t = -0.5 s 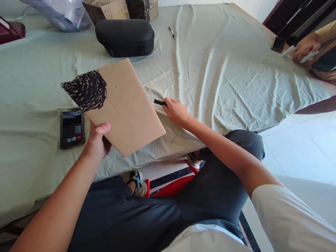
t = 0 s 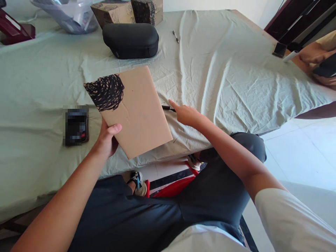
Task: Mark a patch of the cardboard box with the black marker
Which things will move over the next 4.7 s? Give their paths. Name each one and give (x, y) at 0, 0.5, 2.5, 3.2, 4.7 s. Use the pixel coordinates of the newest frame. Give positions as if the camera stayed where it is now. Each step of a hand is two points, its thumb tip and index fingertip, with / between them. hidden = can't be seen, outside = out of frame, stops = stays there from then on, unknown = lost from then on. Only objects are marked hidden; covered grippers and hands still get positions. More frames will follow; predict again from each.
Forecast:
cardboard box with black scribbled patch: (132, 111) (141, 112) (154, 114) (157, 113) (150, 116)
black marker: (174, 110) (194, 80) (154, 131) (185, 99) (181, 102)
left hand: (123, 124)/(118, 106) (132, 127)/(124, 108) (147, 138)/(136, 109) (109, 118)/(119, 109) (103, 118)/(90, 111)
right hand: (176, 115)/(170, 104) (179, 63)/(177, 76) (143, 134)/(135, 129) (171, 113)/(171, 74) (165, 114)/(173, 74)

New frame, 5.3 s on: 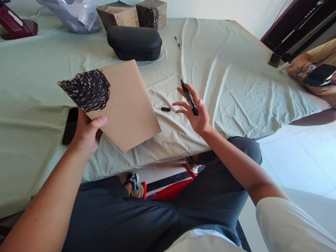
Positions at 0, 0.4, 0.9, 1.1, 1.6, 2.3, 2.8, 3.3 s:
cardboard box with black scribbled patch: (116, 104) (117, 101) (122, 103) (124, 103) (131, 105) (128, 104) (126, 105) (130, 105)
black marker: (190, 97) (181, 103) (172, 108) (172, 109) (176, 106) (178, 114) (169, 111) hidden
left hand: (109, 120)/(99, 102) (120, 129)/(102, 102) (126, 133)/(111, 107) (128, 135)/(114, 107) (132, 140)/(125, 121) (131, 139)/(128, 126) (129, 138)/(126, 126) unknown
right hand: (193, 98)/(180, 82) (176, 105)/(178, 103) (168, 113)/(171, 114) (169, 113)/(171, 115) (173, 107)/(168, 106) (179, 117)/(176, 110) (168, 112)/(166, 104) (174, 123)/(166, 112)

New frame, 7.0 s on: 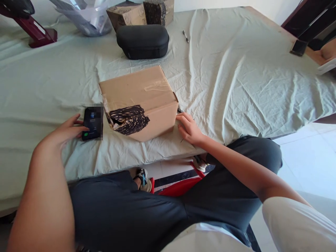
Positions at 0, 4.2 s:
cardboard box with black scribbled patch: (140, 103) (153, 100)
left hand: (92, 129)/(80, 115) (124, 123)/(136, 111)
right hand: (179, 125)/(170, 120) (185, 128)/(179, 105)

